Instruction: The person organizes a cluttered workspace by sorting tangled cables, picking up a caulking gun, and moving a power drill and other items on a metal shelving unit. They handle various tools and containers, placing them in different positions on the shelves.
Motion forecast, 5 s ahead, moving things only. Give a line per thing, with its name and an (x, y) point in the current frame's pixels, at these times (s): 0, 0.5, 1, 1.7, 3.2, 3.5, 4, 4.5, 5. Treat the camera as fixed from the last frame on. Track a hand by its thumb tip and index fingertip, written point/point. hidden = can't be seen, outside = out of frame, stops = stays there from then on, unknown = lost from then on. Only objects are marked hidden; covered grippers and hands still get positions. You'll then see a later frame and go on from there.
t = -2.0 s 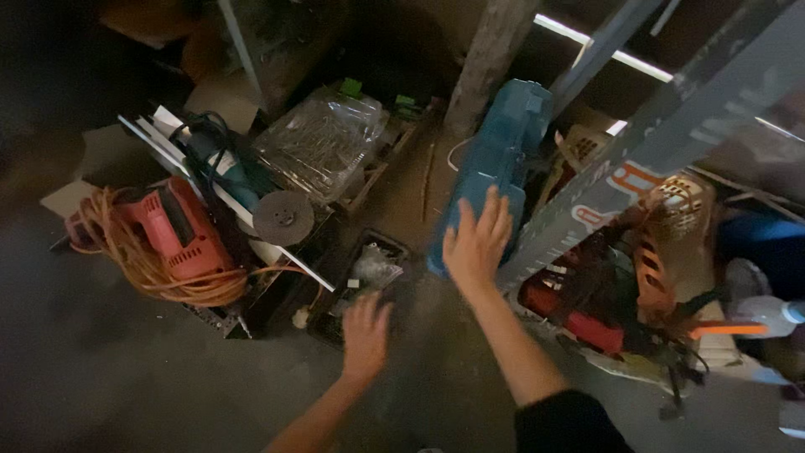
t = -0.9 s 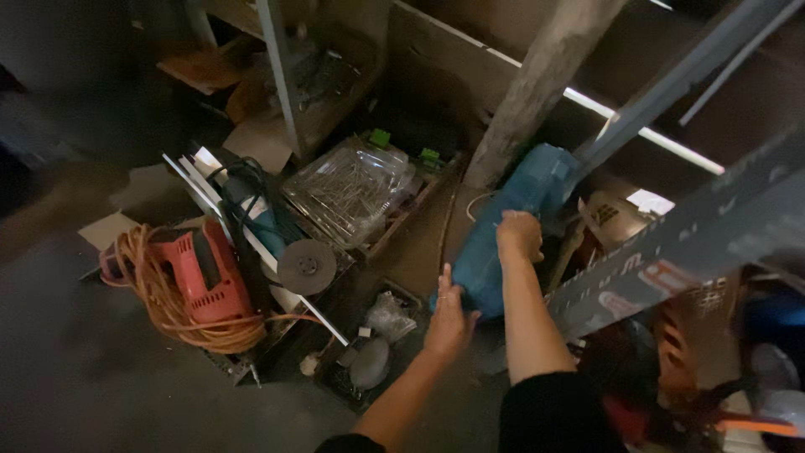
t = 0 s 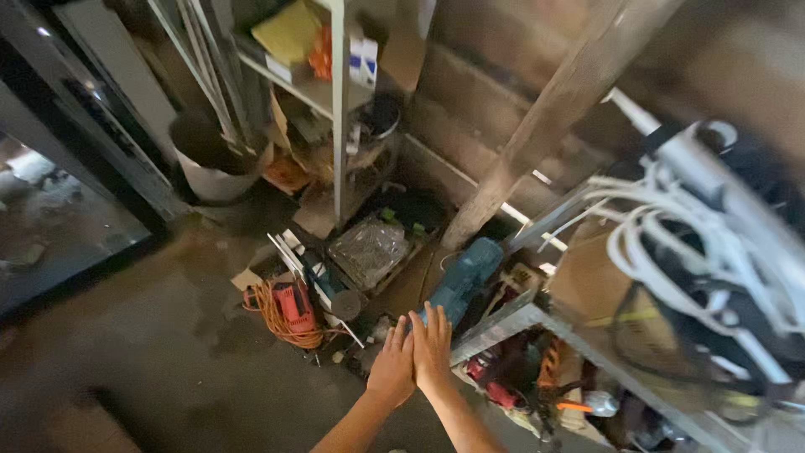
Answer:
silver caulking gun: (729, 201) (729, 201) (729, 201) (729, 201) outside outside outside outside outside
short white cable: hidden hidden (701, 423) (701, 423) (729, 422) (677, 370) (646, 366) (626, 370) (625, 354)
left hand: (412, 371)/(412, 329) outside/(501, 431) outside outside outside outside (757, 446)/(758, 434) (704, 424)/(695, 406) (712, 413)/(715, 395)
right hand: (409, 339)/(414, 314) (499, 442)/(514, 414) outside outside outside outside outside outside outside

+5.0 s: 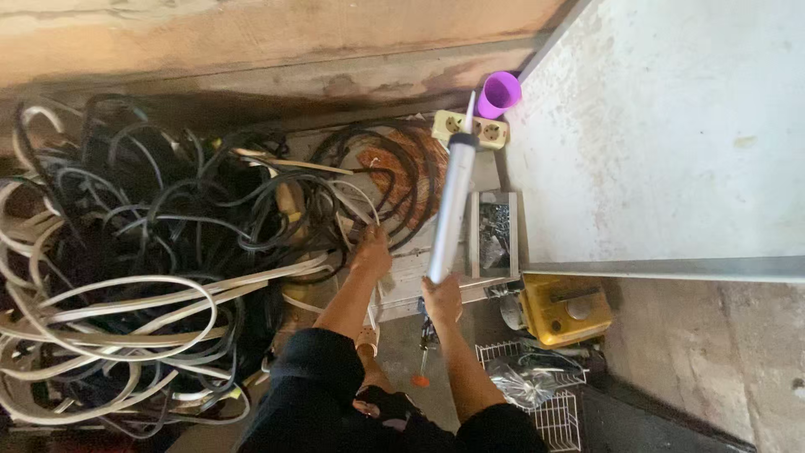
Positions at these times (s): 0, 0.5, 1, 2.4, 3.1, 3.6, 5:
black extension cord with cream power strip: (384, 182) (384, 182) (384, 182) (371, 4) (85, 20) (68, 22) (49, 49)
short white cable: (358, 214) (356, 215) (350, 212) hidden hidden outside hidden
left hand: (382, 253)/(381, 231) (371, 258)/(377, 230) (374, 249)/(385, 217) (82, 111)/(124, 85) outside (93, 232)/outside (41, 289)/outside
right hand: (423, 277)/(446, 277) (426, 272)/(462, 251) (430, 277)/(464, 250) (441, 129)/(514, 77) outside outside (182, 173)/(206, 155)

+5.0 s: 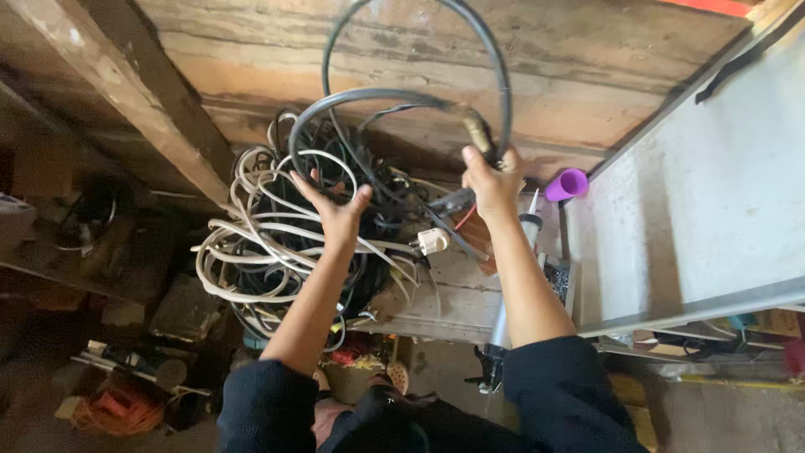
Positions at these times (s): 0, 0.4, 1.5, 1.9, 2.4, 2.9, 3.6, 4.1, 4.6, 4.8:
black extension cord with cream power strip: (409, 107) (397, 132) (406, 96) (348, 92) (280, 119) (251, 133) (198, 158) (237, 188) (313, 245) (334, 267)
left hand: (369, 190)/(291, 170) (355, 150)/(279, 117) (334, 97)/(331, 113) (242, 99)/(246, 109) (180, 140)/(190, 164) (149, 160)/(165, 186) (12, 207)/(67, 210) (101, 229)/(136, 243) (185, 275)/(219, 290) (200, 337)/(240, 345)
right hand: (469, 149)/(479, 145) (445, 191)/(460, 196) (418, 197)/(454, 175) (376, 177)/(375, 184) (406, 181)/(406, 180) (435, 228)/(423, 208) (437, 135)/(440, 128) (508, 211)/(508, 223) (515, 332)/(513, 350) (460, 367)/(477, 364)

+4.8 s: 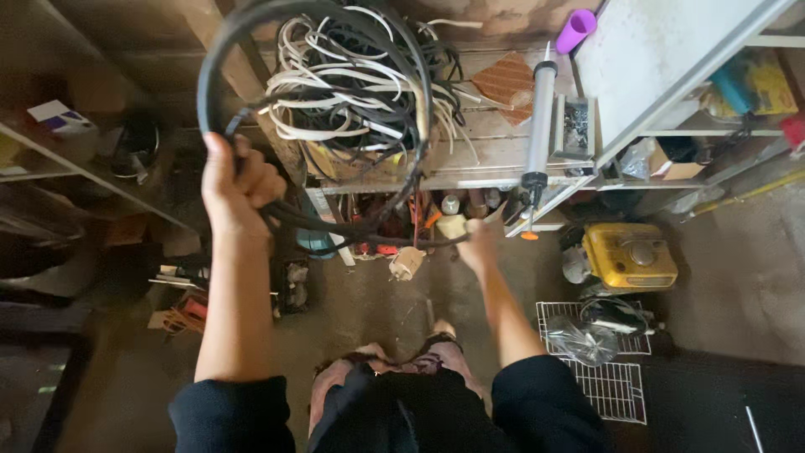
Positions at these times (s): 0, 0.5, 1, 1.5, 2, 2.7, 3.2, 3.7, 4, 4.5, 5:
black extension cord with cream power strip: (321, 138) (400, 215) (389, 244) (327, 289) (304, 294) (324, 276) (331, 294) (310, 289) (321, 289) (341, 310) (287, 277)
left hand: (203, 137)/(243, 156) (372, 231)/(362, 241) (300, 234)/(319, 247) (262, 263)/(270, 274) (261, 262)/(264, 274) (237, 276)/(290, 285) (261, 265)/(255, 271) (223, 228)/(225, 242) (238, 253)/(209, 232) (341, 272)/(335, 255) (187, 207)/(189, 233)
right hand: (453, 231)/(468, 227) (457, 231)/(462, 212) (482, 200)/(485, 193) (404, 257)/(405, 248) (328, 279)/(322, 264) (378, 196)/(391, 196) (361, 213)/(374, 201) (364, 261)/(368, 252) (396, 233)/(400, 232) (336, 263)/(346, 254) (368, 242)/(370, 248)

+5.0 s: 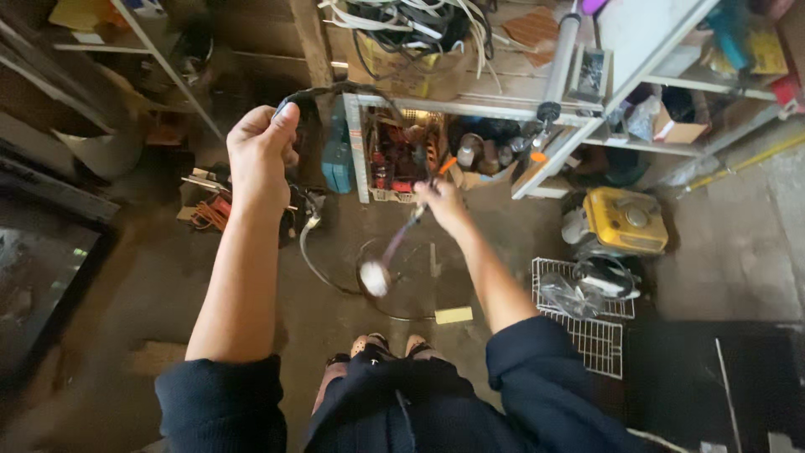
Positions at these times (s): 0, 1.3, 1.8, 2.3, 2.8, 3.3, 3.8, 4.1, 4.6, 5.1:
black extension cord with cream power strip: (352, 201) (374, 223) (343, 232) (361, 195) (370, 204) (353, 241) (300, 179) (315, 165) (354, 213) (357, 207)
left hand: (292, 107)/(290, 134) (345, 132)/(344, 141) (171, 85)/(185, 106) (312, 210)/(309, 204) (296, 198)/(329, 203) (339, 208)/(344, 196) (231, 160)/(246, 191) (207, 163)/(218, 192) (270, 242)/(256, 234) (322, 186)/(323, 171)
right hand: (418, 185)/(418, 192) (356, 227)/(357, 209) (403, 292)/(414, 285) (407, 174)/(415, 186) (383, 134)/(374, 117) (328, 169)/(322, 157) (362, 252)/(360, 224) (394, 261)/(394, 261) (489, 122)/(510, 129) (371, 158)/(369, 135)

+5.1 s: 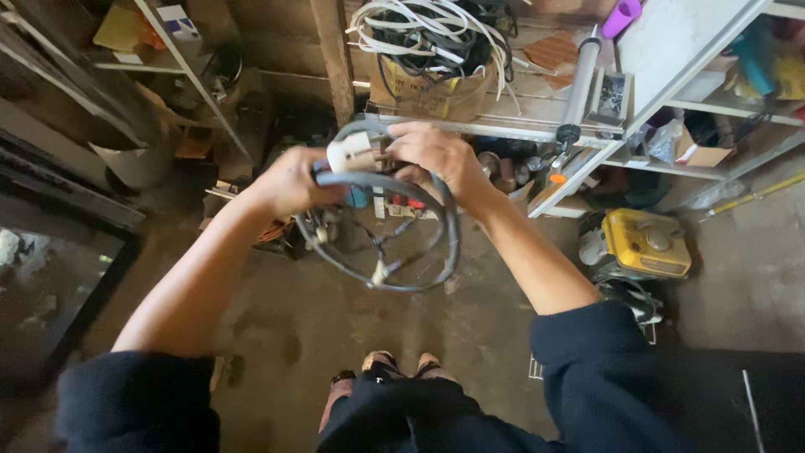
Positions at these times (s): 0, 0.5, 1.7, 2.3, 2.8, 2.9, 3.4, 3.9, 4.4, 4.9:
black extension cord with cream power strip: (380, 220) (375, 224) (301, 115) (309, 260) (405, 259) (411, 256) (475, 268) (532, 167) (569, 59) (553, 44)
left hand: (347, 199)/(348, 185) (348, 160)/(346, 134) (170, 72)/(137, 46) (268, 212)/(261, 188) (384, 140)/(381, 121) (400, 153)/(398, 131) (470, 199)/(479, 188) (505, 122)/(497, 108) (521, 67)/(518, 58) (521, 70)/(515, 62)
right hand: (396, 173)/(395, 152) (365, 166)/(342, 82) (374, 228)/(381, 217) (421, 190)/(453, 191) (375, 159)/(376, 106) (382, 158)/(389, 114) (479, 198)/(464, 164) (564, 246)/(539, 220) (521, 201)/(514, 211) (568, 103)/(553, 92)

